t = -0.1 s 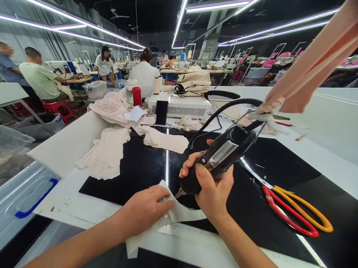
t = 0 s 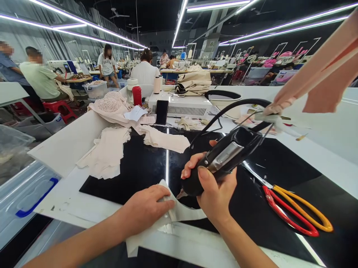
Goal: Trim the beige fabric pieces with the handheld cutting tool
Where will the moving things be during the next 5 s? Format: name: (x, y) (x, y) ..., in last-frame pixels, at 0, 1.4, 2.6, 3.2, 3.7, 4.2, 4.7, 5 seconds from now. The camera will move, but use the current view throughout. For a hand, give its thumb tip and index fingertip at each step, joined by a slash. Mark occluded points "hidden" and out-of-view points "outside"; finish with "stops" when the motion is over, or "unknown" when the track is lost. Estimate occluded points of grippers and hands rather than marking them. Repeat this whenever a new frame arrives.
black handheld cutting tool: (221, 160) (286, 188) (236, 169) (245, 154) (282, 121) stops
beige fabric piece: (169, 213) (159, 202) (161, 204) (161, 212) (155, 213) (171, 193) (165, 167) (167, 141)
left hand: (167, 202)/(173, 203) (179, 217)/(183, 215) (176, 215)/(184, 213) (166, 192)/(172, 195) (169, 182)/(169, 188) (175, 175)/(166, 170) (167, 134)/(160, 147) (160, 124)/(156, 128)
right hand: (194, 163)/(207, 149) (238, 188)/(247, 172) (201, 169)/(216, 160) (211, 161)/(220, 148) (196, 196)/(193, 206) (174, 161)/(169, 170) (165, 150)/(161, 153) (175, 136)/(173, 139)

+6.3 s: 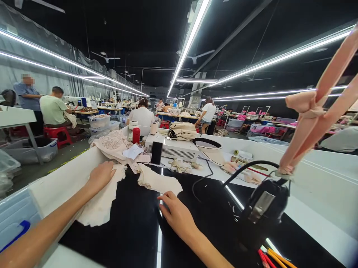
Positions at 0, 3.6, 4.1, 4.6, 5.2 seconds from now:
beige fabric piece: (102, 195) outside outside (172, 250) (160, 227)
left hand: (113, 170)/(113, 172) (156, 232)/(149, 252) (175, 247)/(164, 267) (176, 227)/(166, 228) (174, 262)/(166, 243)

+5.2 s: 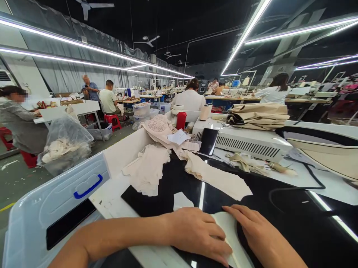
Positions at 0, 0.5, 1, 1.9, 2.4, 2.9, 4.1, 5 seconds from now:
beige fabric piece: (215, 227) (214, 232) (210, 231) stops
left hand: outside/(222, 247) outside/(223, 253) outside outside outside outside outside outside

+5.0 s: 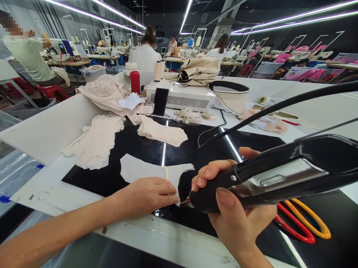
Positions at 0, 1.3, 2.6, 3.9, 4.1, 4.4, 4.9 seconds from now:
black handheld cutting tool: (271, 176) (271, 173) (266, 174) (270, 156) (266, 155) (265, 156) (272, 155)
beige fabric piece: (156, 175) (151, 175) (153, 176) (141, 185) stops
left hand: (170, 199)/(179, 202) (167, 198)/(175, 199) (167, 198)/(177, 198) (185, 190)/(182, 204) (188, 191)/(183, 203) (187, 191)/(182, 202) (187, 188)/(182, 199)
right hand: (218, 182)/(240, 151) (219, 176)/(243, 148) (211, 178)/(233, 148) (222, 159)/(243, 157) (222, 158)/(241, 158) (223, 159)/(243, 158) (226, 157)/(246, 158)

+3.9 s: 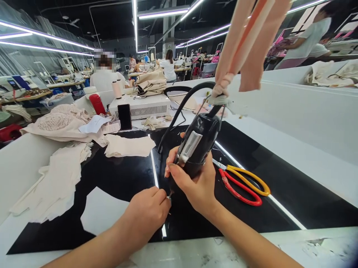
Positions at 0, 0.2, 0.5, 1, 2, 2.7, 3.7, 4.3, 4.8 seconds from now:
black handheld cutting tool: (195, 147) (193, 148) (192, 149) (196, 146) (194, 146) (200, 150) (186, 151) (194, 150) (187, 156)
beige fabric piece: (115, 212) (112, 212) (112, 211) (111, 211) (114, 211) (114, 211) (131, 217) stops
left hand: (160, 198)/(162, 214) (162, 198)/(161, 212) (161, 199)/(160, 212) (161, 195)/(159, 209) (165, 195)/(163, 208) (165, 199)/(166, 206) (150, 203)/(154, 210) stops
right hand: (165, 161)/(181, 154) (165, 160)/(180, 155) (166, 161)/(181, 155) (167, 159)/(183, 153) (166, 157)/(178, 152) (169, 163)/(183, 157) (161, 163)/(173, 145) (167, 158)/(181, 137) (160, 167)/(173, 147)

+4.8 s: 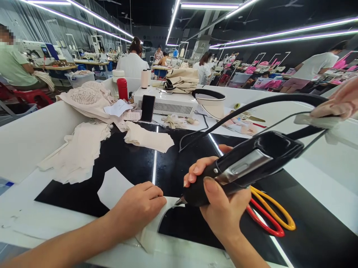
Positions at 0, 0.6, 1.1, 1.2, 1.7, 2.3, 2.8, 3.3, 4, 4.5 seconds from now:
black handheld cutting tool: (241, 167) (244, 168) (250, 177) (250, 178) (251, 183) (248, 187) (240, 173) (239, 171) (238, 175) (231, 171)
beige fabric piece: (140, 205) (138, 204) (138, 196) (137, 196) (137, 189) (139, 191) (140, 197) stops
left hand: (159, 198)/(162, 206) (154, 195)/(162, 201) (143, 197)/(157, 201) (143, 196)/(156, 202) (142, 195)/(150, 203) (164, 249)/(168, 206) outside/(171, 219) outside/(173, 220) (164, 266)/(169, 218) (165, 267)/(171, 220)
right hand: (203, 170)/(216, 153) (204, 168)/(218, 155) (204, 175)/(228, 156) (203, 176)/(228, 157) (198, 181)/(225, 160) (196, 183)/(221, 163) (195, 178)/(215, 152) (194, 175)/(214, 152) (195, 178)/(214, 154) (189, 174)/(208, 151)

